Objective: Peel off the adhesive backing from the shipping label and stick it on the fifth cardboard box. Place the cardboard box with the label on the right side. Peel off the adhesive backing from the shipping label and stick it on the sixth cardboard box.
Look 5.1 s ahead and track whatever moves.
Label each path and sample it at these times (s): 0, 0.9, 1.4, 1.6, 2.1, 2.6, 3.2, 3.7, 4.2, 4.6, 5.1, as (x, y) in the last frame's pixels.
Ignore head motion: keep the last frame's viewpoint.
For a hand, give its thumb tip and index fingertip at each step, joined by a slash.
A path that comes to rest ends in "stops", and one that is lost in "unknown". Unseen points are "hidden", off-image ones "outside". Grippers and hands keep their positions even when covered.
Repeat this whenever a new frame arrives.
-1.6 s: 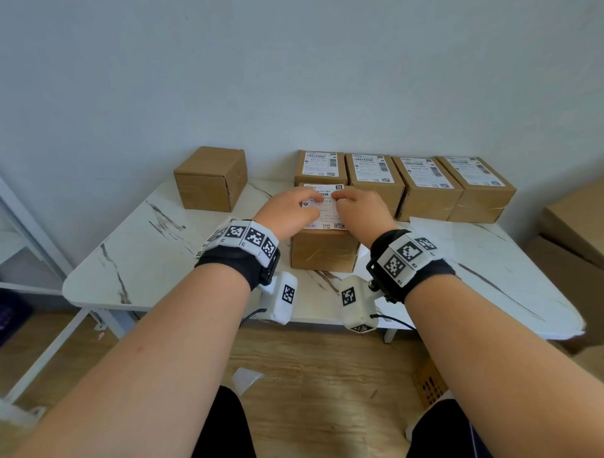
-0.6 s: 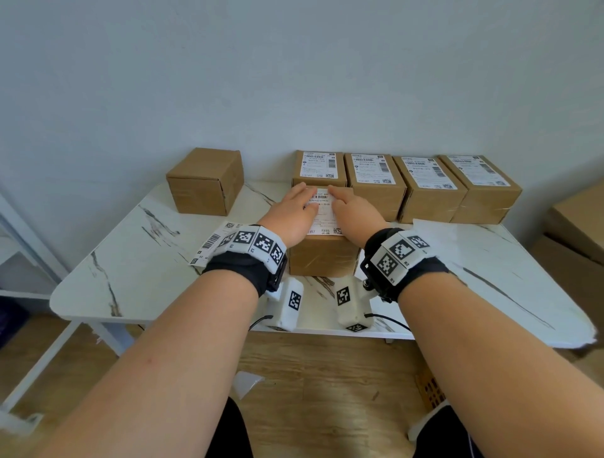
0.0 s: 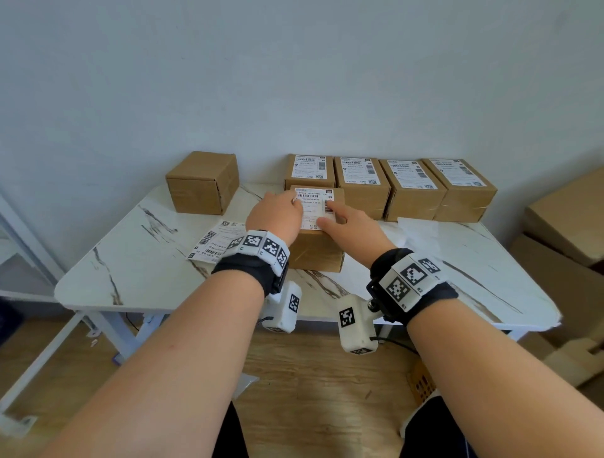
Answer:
small brown cardboard box: (314, 229) (287, 178) (247, 165) (252, 175) (251, 177) (257, 185) stops
small brown cardboard box: (203, 182) (203, 182) (203, 182) (203, 182) (195, 176) (210, 182) (189, 177) (243, 170) (296, 216) (310, 231) (310, 240)
left hand: (295, 195)/(297, 198) (262, 162)/(255, 168) (224, 157)/(217, 152) (228, 161)/(225, 158) (208, 159)/(219, 150) (176, 178)/(180, 184) (166, 175)/(161, 186) (217, 173)/(204, 161) (283, 199)/(266, 196) (289, 211)/(285, 212) (200, 246)/(200, 251)
right hand: (319, 216)/(327, 198) (278, 188)/(303, 166) (261, 178)/(273, 163) (263, 177)/(273, 178) (262, 166)/(269, 159) (211, 177)/(209, 182) (203, 188)/(199, 196) (258, 161)/(269, 166) (311, 199)/(324, 206) (320, 216)/(341, 211) (299, 199)/(297, 185)

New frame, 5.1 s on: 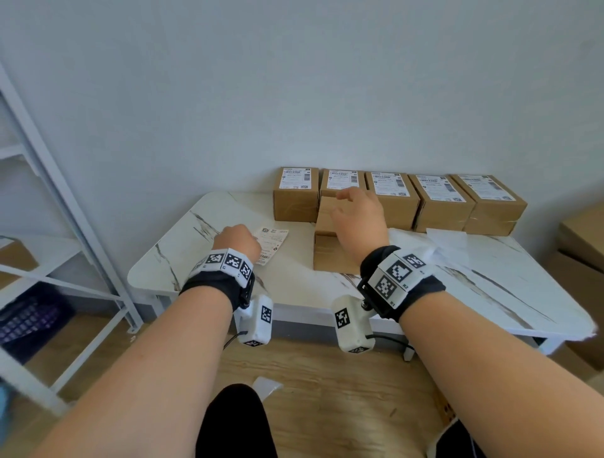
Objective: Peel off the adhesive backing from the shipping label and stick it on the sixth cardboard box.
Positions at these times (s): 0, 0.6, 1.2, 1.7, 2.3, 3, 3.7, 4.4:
white printed shipping label: (267, 245) (262, 241) (298, 177) (352, 182) (364, 216) stops
left hand: (247, 245)/(246, 250) (251, 256)/(247, 242) (277, 192)/(273, 191) (348, 199)/(339, 197) (364, 225)/(372, 228) (368, 228)/(375, 229) (375, 231)/(377, 230) (378, 233)/(375, 231)
right hand: (338, 205)/(336, 193) (300, 212)/(297, 205) (333, 201)/(328, 194) (375, 210)/(371, 219) (388, 235)/(380, 242) (384, 236)/(382, 243) (383, 234)/(382, 240) (383, 232)/(381, 238)

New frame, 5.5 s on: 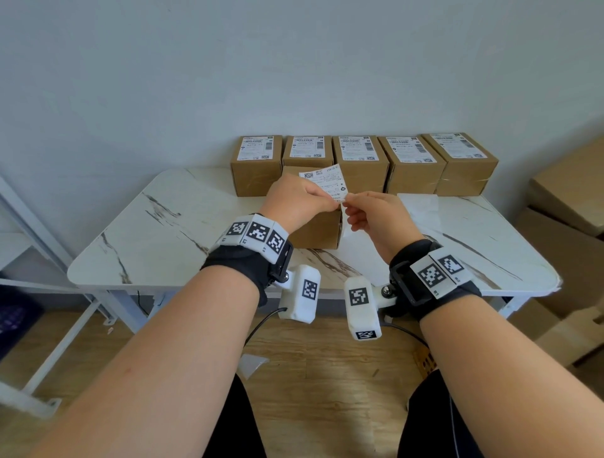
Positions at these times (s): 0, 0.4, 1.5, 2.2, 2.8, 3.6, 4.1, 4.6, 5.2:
white printed shipping label: (326, 182) (327, 183) (327, 182) (319, 159) (305, 154) (313, 144) (308, 146) (323, 154) (322, 137)
white label backing sheet: hidden hidden hidden (356, 166) (383, 177) (361, 188) stops
left hand: (338, 200)/(336, 200) (338, 202)/(337, 200) (330, 190)/(333, 201) (287, 146)/(296, 155) (255, 145)/(265, 148) (262, 136)/(279, 125) (265, 131)/(285, 117) (257, 115)/(274, 109) (304, 147)/(299, 171)
right hand: (348, 197)/(343, 206) (347, 208)/(343, 209) (350, 204)/(346, 205) (382, 182)/(376, 181) (414, 199)/(406, 195) (371, 165)/(371, 152) (339, 164)/(339, 161) (349, 160)/(350, 161) (342, 151)/(350, 143)

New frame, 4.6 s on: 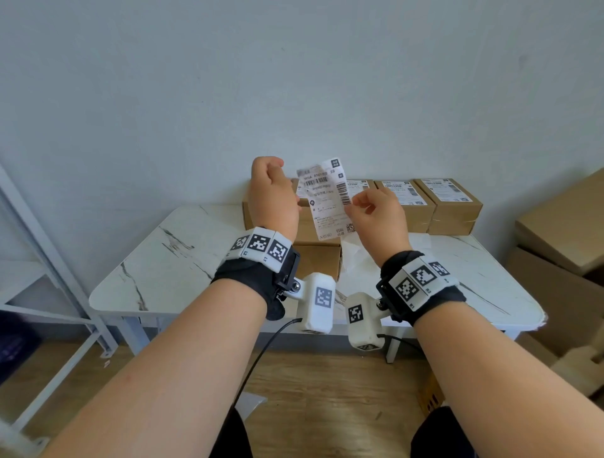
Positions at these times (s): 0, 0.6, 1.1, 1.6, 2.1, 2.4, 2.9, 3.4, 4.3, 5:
white printed shipping label: (326, 198) (324, 185) (310, 205) (311, 212) (310, 213) (310, 213) (309, 215) (311, 223) (312, 226) (315, 227)
left hand: (271, 167)/(285, 162) (309, 192)/(305, 212) (305, 212)/(298, 225) (309, 221)/(296, 232) (310, 225)/(297, 234) (310, 226)/(296, 225) (306, 226)/(292, 216) (306, 224)/(307, 220) (301, 220)/(309, 221) (304, 224)/(301, 212)
right hand: (348, 203)/(349, 205) (341, 196)/(348, 189) (330, 215)/(332, 218) (327, 220)/(332, 228) (327, 223)/(332, 230) (326, 228)/(329, 229) (325, 230)/(331, 226) (324, 229)/(328, 225) (334, 223)/(315, 224) (327, 214)/(310, 209)

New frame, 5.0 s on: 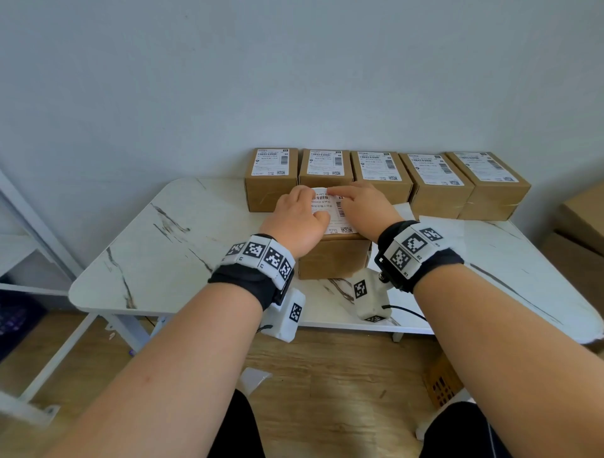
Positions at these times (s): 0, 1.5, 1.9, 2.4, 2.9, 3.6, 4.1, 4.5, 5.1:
left hand: (319, 208)/(314, 192) (314, 189)/(312, 181) (312, 181)/(316, 180) (313, 186)/(312, 179) (319, 180)/(321, 182) (316, 189)/(312, 195) (310, 191)/(309, 199) (298, 193)/(291, 174) (318, 206)/(296, 175)
right hand: (346, 196)/(325, 188) (353, 199)/(339, 183) (351, 199)/(339, 184) (353, 199)/(343, 178) (342, 191)/(337, 178) (344, 185)/(341, 182) (343, 196)/(351, 168) (338, 200)/(349, 173) (316, 205)/(348, 190)

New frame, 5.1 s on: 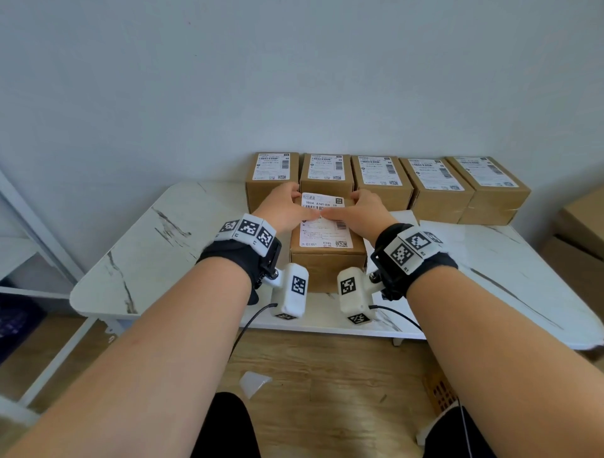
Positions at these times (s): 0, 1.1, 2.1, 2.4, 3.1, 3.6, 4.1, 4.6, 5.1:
small brown cardboard box: (327, 246) (327, 246) (327, 246) (327, 246) (324, 243) (326, 245) (274, 199) (198, 166) (216, 184)
white printed shipping label: (325, 221) (324, 223) (325, 224) (327, 222) (322, 221) (324, 224) (269, 181) (187, 146) (210, 165)
left hand: (319, 211)/(297, 180) (307, 200)/(316, 192) (308, 201)/(318, 196) (319, 210)/(316, 194) (320, 227)/(309, 207) (316, 236)/(303, 205) (246, 196)/(246, 191) (177, 161)/(165, 161) (209, 174)/(199, 177)
right hand: (317, 210)/(348, 195) (335, 193)/(345, 198) (351, 194)/(348, 198) (333, 208)/(340, 213) (343, 220)/(345, 224) (340, 238)/(341, 234) (283, 208)/(307, 184) (217, 172)/(217, 167) (234, 181)/(240, 185)

